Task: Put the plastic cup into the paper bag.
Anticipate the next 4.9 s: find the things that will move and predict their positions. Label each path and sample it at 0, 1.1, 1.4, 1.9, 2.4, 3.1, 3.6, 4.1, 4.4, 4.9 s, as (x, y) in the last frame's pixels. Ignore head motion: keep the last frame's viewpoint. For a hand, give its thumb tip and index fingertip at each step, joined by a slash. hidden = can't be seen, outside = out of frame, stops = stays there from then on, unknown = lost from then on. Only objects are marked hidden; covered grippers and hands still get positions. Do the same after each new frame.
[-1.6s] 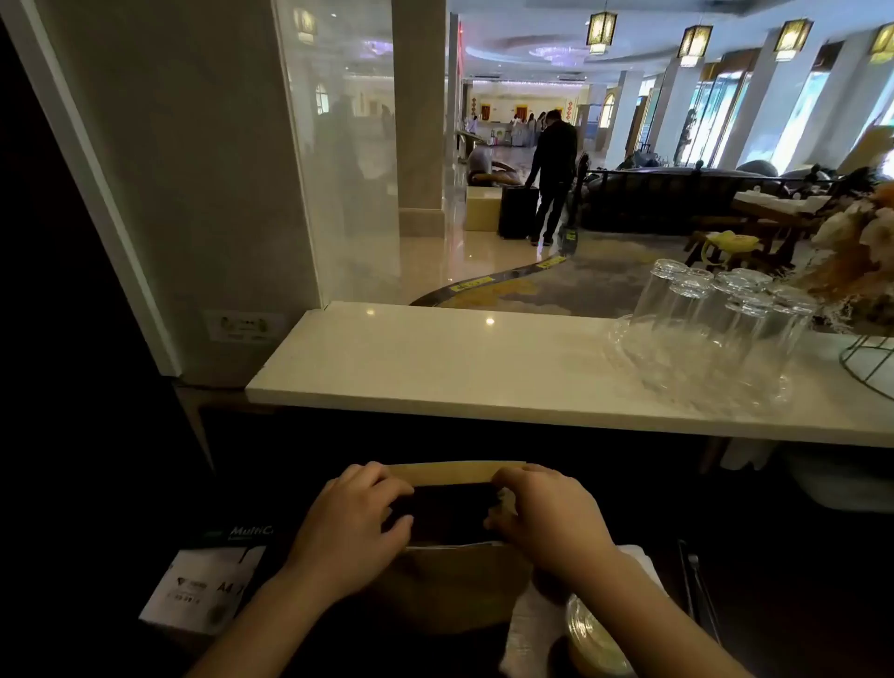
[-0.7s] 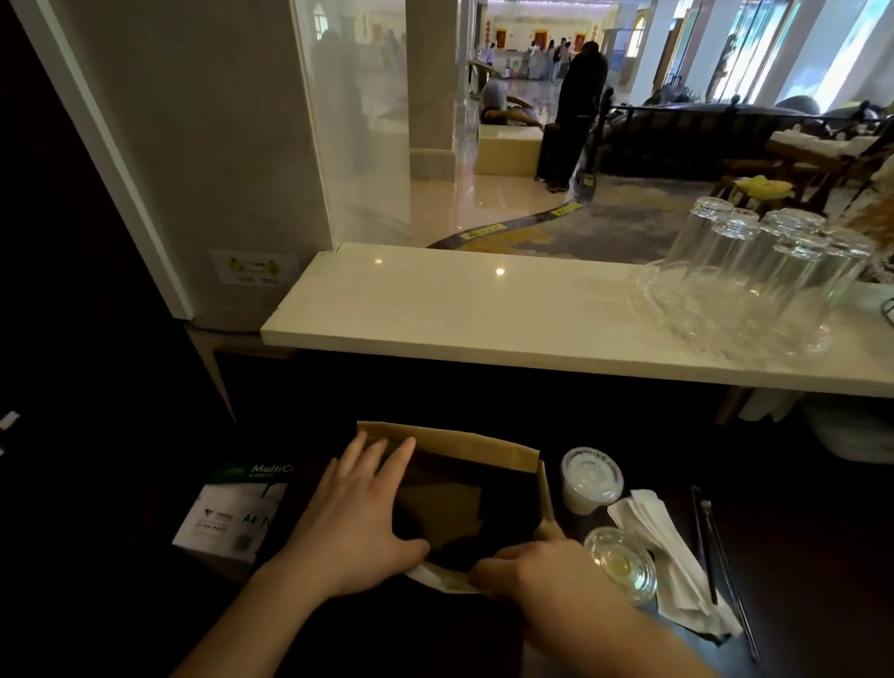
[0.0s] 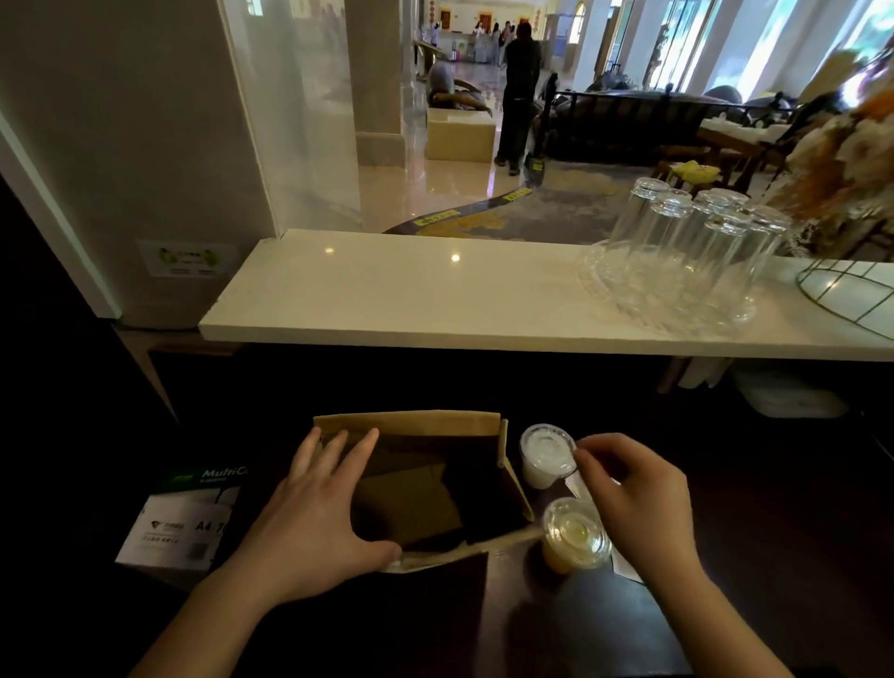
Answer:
brown paper bag: (419, 489) (390, 491) (405, 494) (404, 496) (415, 503) (423, 487) (435, 495) stops
lidded plastic cup of orange drink: (573, 537) (443, 470) (409, 487) (383, 508) (376, 518) (399, 509) stops
lidded plastic cup of white drink: (546, 456) (546, 456) (546, 456) (546, 456) (546, 456) (546, 456) (540, 451) (553, 439) (570, 413) (501, 420)
left hand: (403, 545)/(370, 417) (404, 545)/(370, 425) (384, 555)/(346, 427) (384, 559)/(341, 421) (390, 571)/(345, 420) (395, 553)/(350, 406) (394, 559)/(349, 408) (397, 562)/(353, 408) (406, 557)/(360, 404) (414, 560)/(371, 403)
right hand: (572, 457)/(573, 444) (433, 525)/(425, 395) (408, 522)/(396, 433) (393, 542)/(382, 483) (375, 555)/(371, 481) (471, 435)/(469, 416) (534, 481)/(538, 409) (542, 469)/(552, 402) (559, 444)/(570, 366) (495, 473)/(490, 353)

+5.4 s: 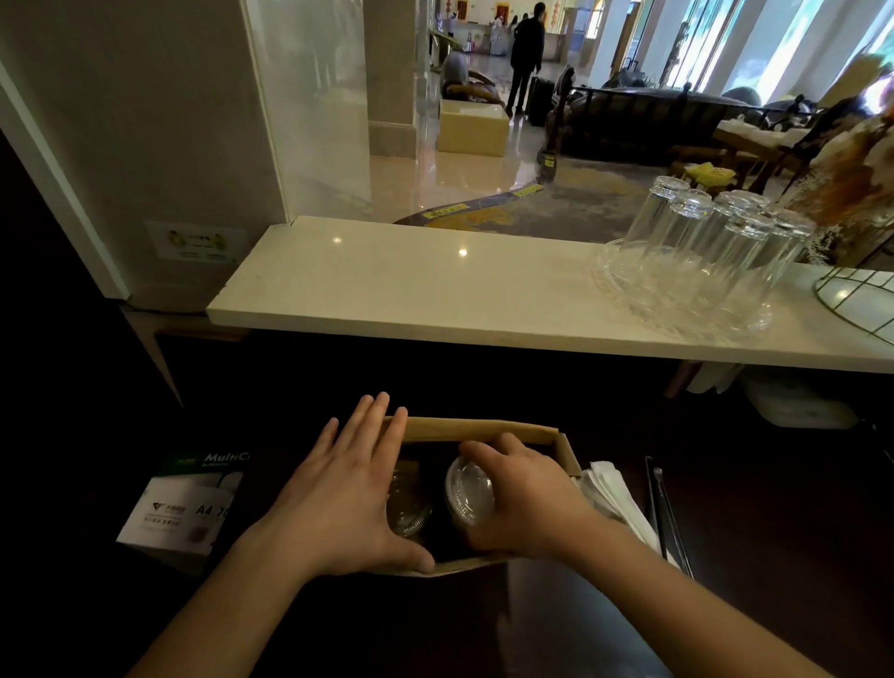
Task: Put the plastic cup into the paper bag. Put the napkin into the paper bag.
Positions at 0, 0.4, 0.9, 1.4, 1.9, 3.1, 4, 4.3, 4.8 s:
lidded plastic cup of white drink: (471, 493) (459, 488) (453, 496) (452, 497) (471, 494) (471, 494) (471, 494) hidden hidden
white paper napkin: (619, 503) (619, 503) (619, 503) (619, 503) (619, 503) (622, 511) (537, 374) (457, 487) (433, 511)
left hand: (436, 557)/(404, 398) (440, 555)/(406, 398) (447, 566)/(411, 404) (447, 565)/(413, 403) (446, 560)/(404, 400) (456, 566)/(407, 398) (441, 558)/(404, 394) (435, 552)/(398, 390) (432, 558)/(393, 398)
right hand: (461, 529)/(457, 440) (456, 521)/(458, 456) (455, 529)/(450, 460) (456, 532)/(451, 461) (495, 489)/(495, 483) (619, 503)/(627, 507) (544, 377)/(552, 359) (462, 473)/(459, 464) (440, 490)/(428, 472)

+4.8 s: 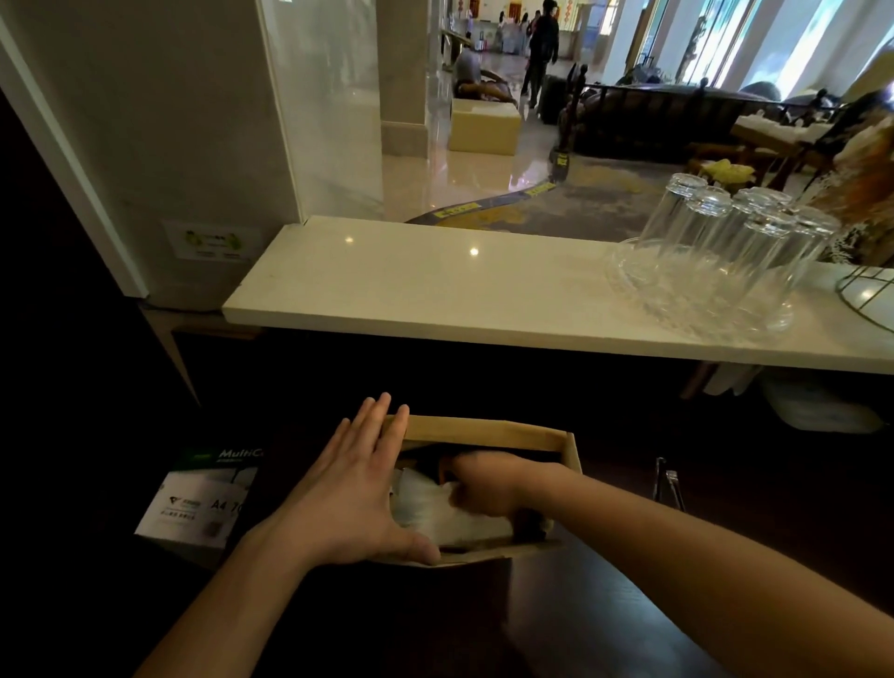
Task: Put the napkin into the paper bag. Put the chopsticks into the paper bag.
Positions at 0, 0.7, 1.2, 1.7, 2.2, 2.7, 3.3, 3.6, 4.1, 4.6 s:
pair of wrapped black chopsticks: (668, 485) (668, 485) (668, 485) (668, 485) (668, 485) (678, 521) (676, 515) (679, 435) (694, 346) (465, 442)
left hand: (443, 557)/(404, 396) (446, 554)/(406, 397) (458, 521)/(410, 386) (467, 534)/(447, 410) (471, 535)/(440, 400) (479, 538)/(442, 399) (478, 541)/(441, 401) (474, 540)/(439, 400) (463, 531)/(428, 399) (454, 524)/(419, 399)
right hand: (451, 489)/(439, 471) (455, 491)/(444, 475) (476, 484)/(463, 470) (527, 481)/(516, 460) (629, 476)/(629, 462) (630, 516)/(675, 523) (640, 507)/(653, 514) (628, 449)/(629, 435) (588, 363)/(584, 347) (468, 473)/(461, 467)

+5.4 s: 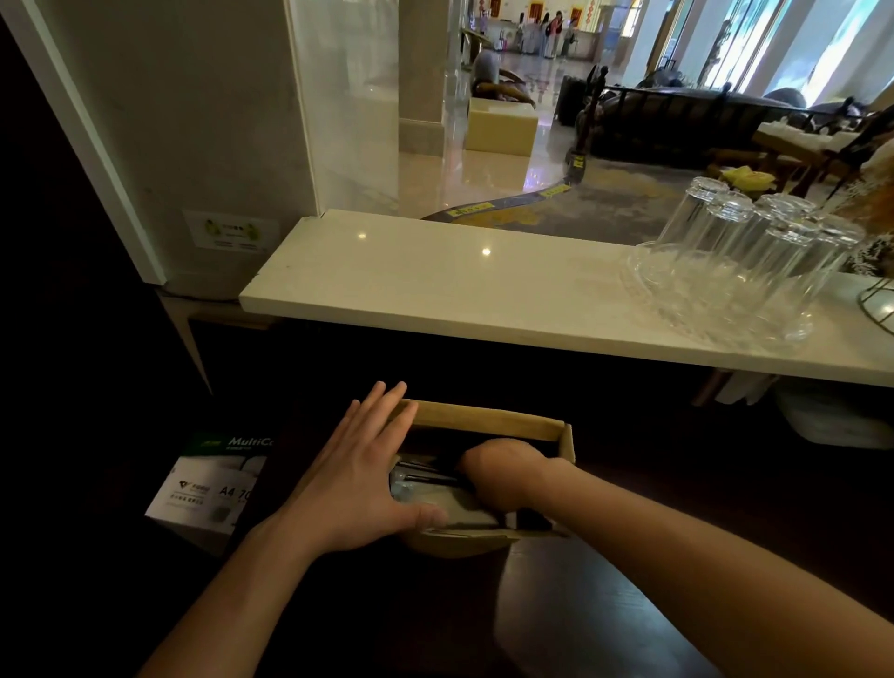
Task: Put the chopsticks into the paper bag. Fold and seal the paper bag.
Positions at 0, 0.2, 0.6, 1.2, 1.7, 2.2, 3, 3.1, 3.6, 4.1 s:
left hand: (451, 516)/(416, 388) (449, 514)/(416, 389) (452, 515)/(417, 391) (453, 512)/(419, 389) (410, 474)/(374, 387) (379, 519)/(380, 471) (371, 470)/(372, 448) (369, 469)/(369, 450) (377, 468)/(365, 445) (395, 439)/(385, 403)
right hand: (471, 487)/(468, 481) (465, 490)/(455, 479) (450, 478)/(444, 467) (462, 480)/(448, 466) (570, 441)/(556, 428) (542, 554)/(549, 490) (538, 486)/(536, 475) (538, 484)/(537, 470) (532, 479)/(546, 430) (532, 465)/(535, 443)

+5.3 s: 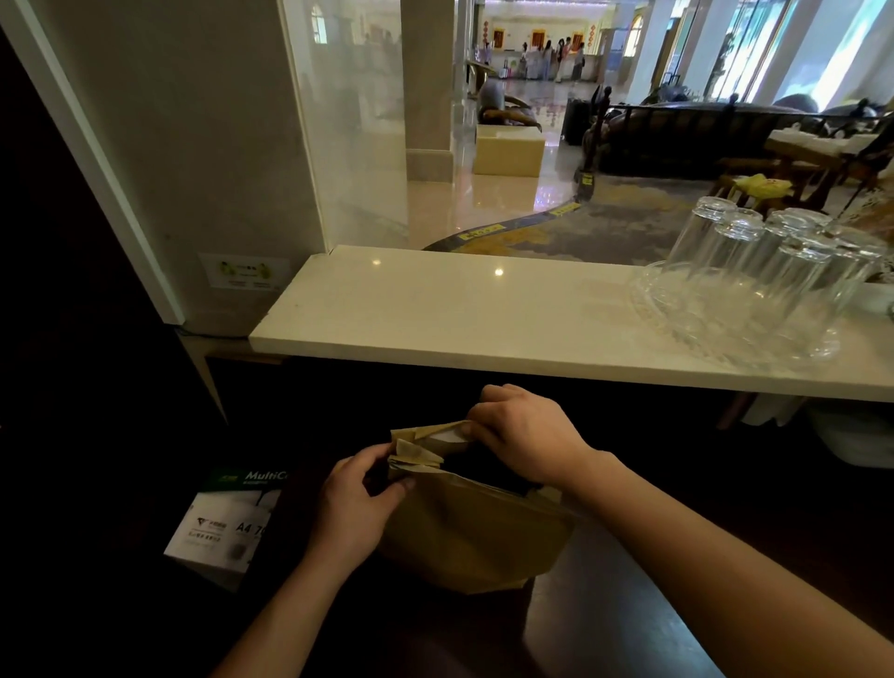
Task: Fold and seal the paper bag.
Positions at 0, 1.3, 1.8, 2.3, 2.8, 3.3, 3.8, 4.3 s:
left hand: (407, 479)/(392, 443) (402, 477)/(394, 454) (465, 453)/(456, 409) (471, 458)/(470, 445) (477, 451)/(477, 443) (524, 451)/(525, 445) (527, 453)/(525, 446) (479, 441)/(475, 441)
right hand: (461, 425)/(467, 428) (542, 517)/(568, 456) (545, 479)/(542, 475) (547, 480)/(545, 479) (553, 469)/(549, 466) (544, 468)/(542, 462) (532, 468)/(529, 465) (476, 455)/(473, 451)

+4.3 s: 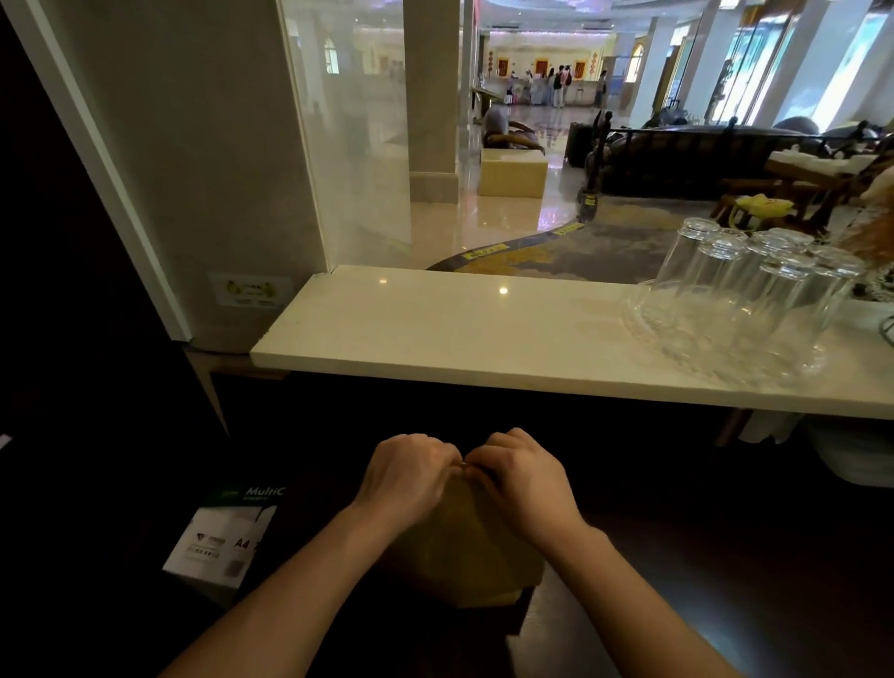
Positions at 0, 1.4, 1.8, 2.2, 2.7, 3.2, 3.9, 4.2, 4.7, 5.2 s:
brown paper bag: (461, 534) (451, 535) (450, 533) (445, 527) (438, 528) (452, 499) (509, 307) (514, 271) (525, 268) (519, 273)
left hand: (467, 453)/(464, 454) (392, 467)/(413, 452) (392, 465)/(404, 460) (379, 460)/(398, 436) (379, 367)/(373, 338) (425, 345)/(421, 333) (427, 351)/(418, 328) (430, 344)/(424, 328) stops
right hand: (463, 467)/(461, 464) (500, 493)/(493, 462) (516, 486)/(493, 466) (467, 469)/(463, 451) (461, 469)/(461, 472) (482, 452)/(473, 445) (543, 228)/(533, 231) (545, 189)/(535, 185) (549, 190)/(539, 186) (539, 195)/(531, 195)

